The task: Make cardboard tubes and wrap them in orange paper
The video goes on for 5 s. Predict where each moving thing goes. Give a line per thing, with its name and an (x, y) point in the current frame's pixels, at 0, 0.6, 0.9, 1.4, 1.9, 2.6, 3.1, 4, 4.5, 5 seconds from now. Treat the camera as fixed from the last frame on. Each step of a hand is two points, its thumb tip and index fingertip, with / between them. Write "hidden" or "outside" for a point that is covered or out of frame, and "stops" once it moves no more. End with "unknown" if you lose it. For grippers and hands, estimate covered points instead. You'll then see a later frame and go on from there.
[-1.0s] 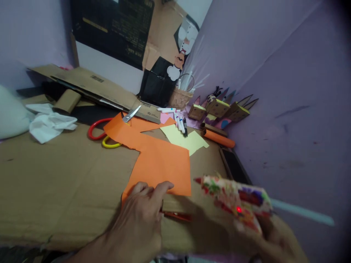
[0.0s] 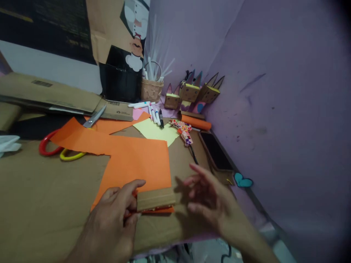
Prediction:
brown cardboard tube: (156, 199) (154, 204) (151, 203) (149, 204) (149, 203) (146, 204) (149, 205) (155, 207) stops
left hand: (129, 208)/(142, 185) (129, 206)/(132, 182) (133, 206)/(135, 182) (132, 206)/(133, 181) (132, 202)/(135, 182) (132, 207)/(132, 179) unknown
right hand: (188, 198)/(190, 164) (171, 228)/(178, 182) (189, 174)/(182, 158) (173, 170)/(163, 160) (192, 198)/(185, 182) (180, 192)/(171, 179) (189, 222)/(192, 190) (175, 222)/(182, 193) (175, 222)/(180, 194) (175, 221)/(179, 194)

